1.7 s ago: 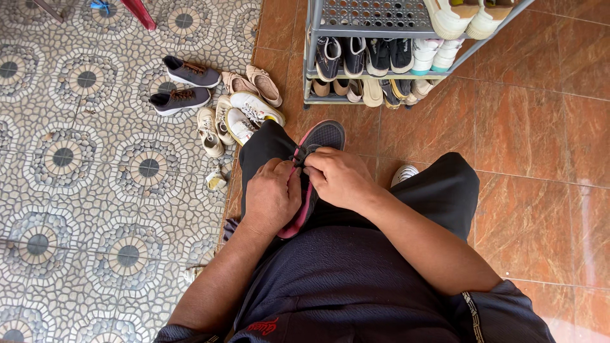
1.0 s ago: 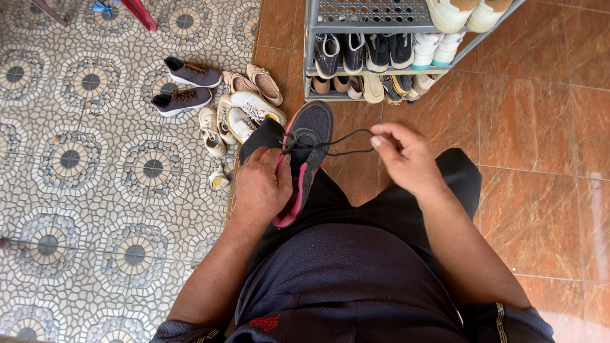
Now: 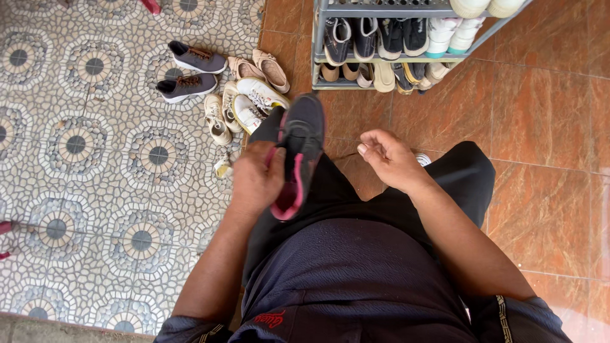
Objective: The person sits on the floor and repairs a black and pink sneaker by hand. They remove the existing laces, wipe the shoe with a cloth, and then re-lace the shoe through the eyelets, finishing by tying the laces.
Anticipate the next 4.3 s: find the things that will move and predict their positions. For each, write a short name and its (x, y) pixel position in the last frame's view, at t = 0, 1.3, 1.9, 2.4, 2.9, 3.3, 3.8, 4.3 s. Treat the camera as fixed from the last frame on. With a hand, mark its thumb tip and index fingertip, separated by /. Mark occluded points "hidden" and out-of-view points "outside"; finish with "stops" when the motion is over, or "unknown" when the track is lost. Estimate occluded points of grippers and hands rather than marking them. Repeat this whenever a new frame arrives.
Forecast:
black and pink sneaker: (298, 157) (363, 201) (378, 220) (318, 196) (333, 163) stops
black shoelace: (341, 156) (347, 167) (364, 178) (326, 151) hidden hidden hidden hidden
purple-gray cloth: hidden (184, 180) (203, 165) (224, 154) (316, 198) (368, 159) (355, 165) (338, 187)
left hand: (280, 152)/(277, 153) (192, 194)/(179, 189) (175, 158)/(176, 150) (199, 160)/(203, 141) (306, 178)/(313, 160) (340, 198)/(338, 163) (346, 149)/(348, 132) (334, 191)/(343, 187)
right hand: (363, 149)/(362, 140) (389, 170)/(379, 164) (406, 184)/(392, 179) (355, 172)/(348, 166) (353, 188)/(349, 138) (394, 136)/(383, 124) (354, 168)/(346, 153) (338, 212)/(335, 169)

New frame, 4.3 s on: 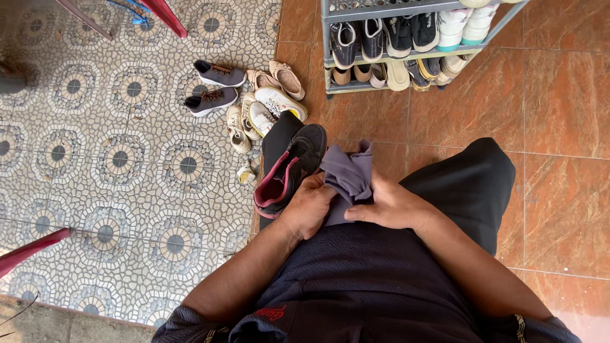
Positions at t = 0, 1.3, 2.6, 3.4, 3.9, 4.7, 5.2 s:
black and pink sneaker: (291, 171) (276, 188) (291, 172) (304, 173) (290, 130) (268, 141) (309, 177)
purple-gray cloth: (347, 181) (294, 142) (336, 124) (350, 120) (312, 142) (344, 166) (299, 149)
left hand: (344, 185)/(354, 180) (256, 196)/(258, 191) (266, 165)/(286, 164) (303, 171)/(297, 174) (280, 124)/(291, 126) (229, 117)/(263, 114) (320, 206)/(327, 178)
right hand: (346, 207)/(343, 163) (298, 155)/(303, 128) (322, 136)/(331, 112) (352, 125)/(352, 110) (327, 189)/(315, 162) (356, 170)/(349, 159) (296, 167)/(291, 149)

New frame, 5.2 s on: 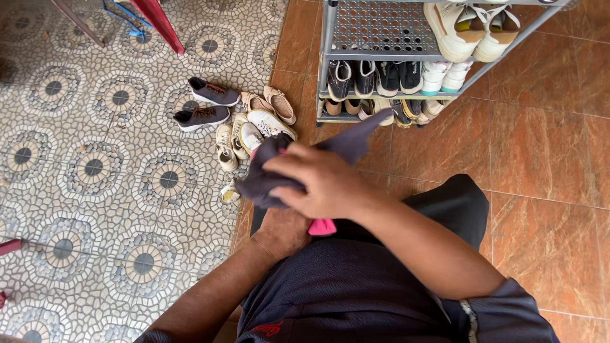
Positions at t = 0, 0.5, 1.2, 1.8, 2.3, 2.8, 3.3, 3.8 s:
black and pink sneaker: (300, 195) (307, 196) (139, 167) (295, 203) (295, 194) (290, 193) (288, 208) (291, 218)
black shoelace: hidden hidden (153, 253) (257, 207) (296, 189) (309, 201) (328, 212) (331, 217)
purple-gray cloth: (295, 167) (310, 140) (274, 193) (325, 205) (264, 208) stops
left hand: (308, 226)/(317, 199) (300, 220)/(307, 188) (110, 184)/(130, 186) (292, 175)/(281, 179) (275, 201)/(268, 202) (282, 209)/(273, 210) (297, 177)/(284, 191) (308, 196)/(306, 198)
right hand: (292, 183)/(288, 166) (311, 165)/(312, 147) (305, 190)/(299, 187) (325, 202)/(319, 190) (329, 179)/(332, 179) (311, 195)/(312, 199) (325, 195)/(326, 199) (326, 200)/(328, 204)

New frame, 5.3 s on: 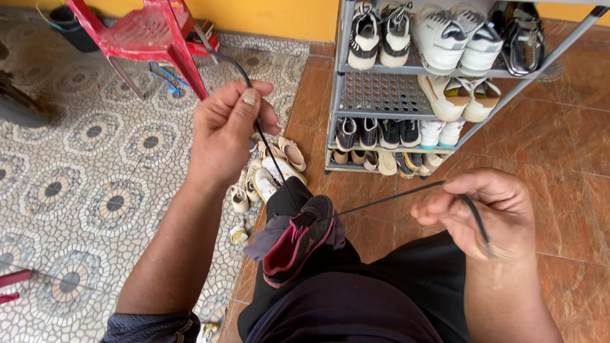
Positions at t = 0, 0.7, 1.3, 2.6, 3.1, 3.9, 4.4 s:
black shoelace: (334, 205) (351, 151) (341, 158) (340, 146) (330, 156) (372, 114) (369, 126)
left hand: (252, 91)/(268, 91) (360, 86)/(369, 64) (364, 96)/(366, 100) (362, 100)/(361, 112) (349, 109)/(345, 122) (319, 125)/(332, 119) (321, 213)/(320, 214)
right hand: (465, 207)/(456, 191) (390, 86)/(380, 72) (381, 79)/(368, 69) (378, 79)/(365, 73) (373, 102)/(359, 71) (438, 64)/(430, 71) (459, 66)/(452, 74)

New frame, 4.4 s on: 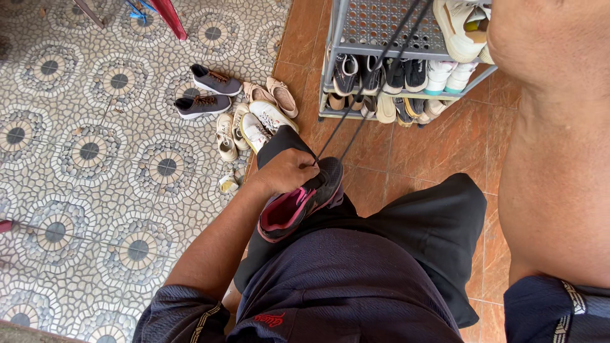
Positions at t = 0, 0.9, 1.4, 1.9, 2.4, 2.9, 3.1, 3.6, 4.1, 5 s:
black and pink sneaker: (300, 200) (316, 201) (306, 201) (282, 192) (284, 196) (280, 201) (284, 200) (291, 212) stops
black shoelace: (376, 76) (383, 98) (386, 106) (388, 113) (386, 169) (356, 199) (356, 207) (306, 186) (302, 182) (302, 188)
left hand: (315, 173)/(314, 173) (325, 205)/(309, 185) (310, 199)/(293, 186) (287, 189)/(268, 173) (274, 192)/(268, 177) (264, 193)/(263, 187) (270, 194)/(270, 188) (283, 191)/(284, 194) (282, 189)/(286, 191) (288, 189)/(292, 192)
right hand: outside/(492, 7) (512, 12)/(499, 26) unknown

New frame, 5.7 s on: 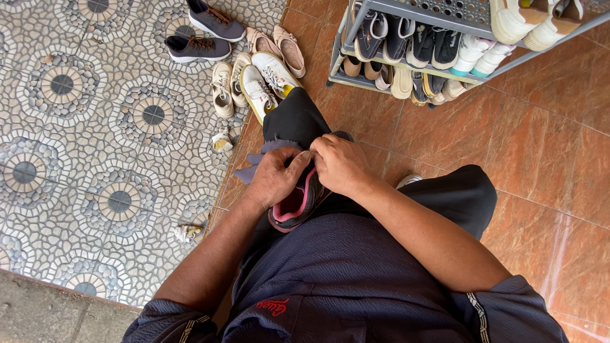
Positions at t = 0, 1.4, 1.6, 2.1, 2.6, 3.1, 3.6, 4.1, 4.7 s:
black shoelace: (313, 155) (316, 164) (308, 163) (202, 121) (321, 166) (335, 167) (332, 160) (326, 157) (449, 104)
left hand: (306, 157)/(305, 161) (317, 160)/(315, 163) (301, 151)/(300, 155) (74, 69)/(81, 77) (253, 122)/(260, 104) (316, 161)/(313, 165) (316, 165)/(314, 167) stops
right hand: (316, 153)/(317, 153) (337, 144)/(337, 147) (337, 148)/(340, 149) (341, 151)/(344, 154) (342, 154)/(339, 150) (353, 171)/(357, 163) (336, 146)/(339, 150) (336, 155)/(334, 154) (540, 76)/(539, 83)

